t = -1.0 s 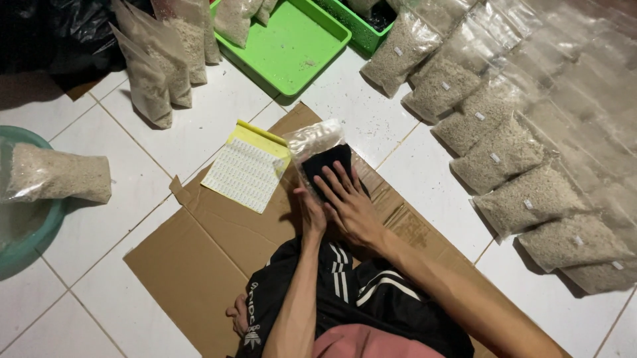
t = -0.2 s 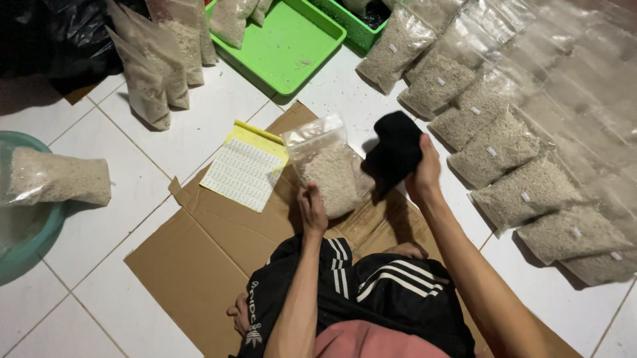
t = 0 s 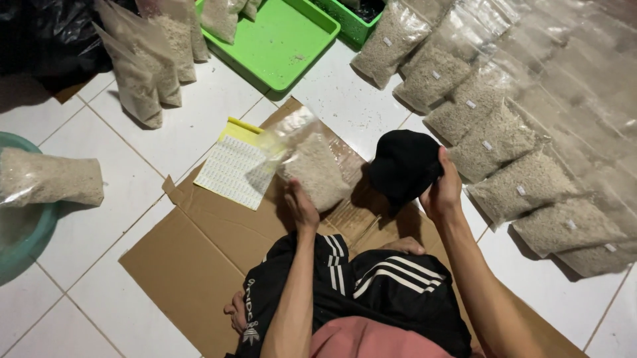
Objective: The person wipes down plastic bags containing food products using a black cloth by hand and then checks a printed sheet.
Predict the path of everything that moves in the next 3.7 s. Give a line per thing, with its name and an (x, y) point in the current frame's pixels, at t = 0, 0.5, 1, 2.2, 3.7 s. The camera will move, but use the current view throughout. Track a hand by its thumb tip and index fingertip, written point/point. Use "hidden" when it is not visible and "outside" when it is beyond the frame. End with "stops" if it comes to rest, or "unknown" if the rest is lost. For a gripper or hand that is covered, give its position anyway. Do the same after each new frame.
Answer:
black cloth: (403, 166) (369, 165) (366, 161) (332, 172) (347, 164)
clear plastic bag of grains: (309, 162) (293, 161) (285, 165) (248, 175) (257, 168)
left hand: (292, 175)/(298, 171) (280, 176)/(281, 170) (275, 177)/(277, 171) (244, 191)/(240, 182) (247, 183)/(247, 178)
right hand: (440, 144)/(426, 143) (387, 164)/(396, 156) (378, 158)/(400, 138) (361, 197)/(348, 195) (352, 181)/(358, 159)

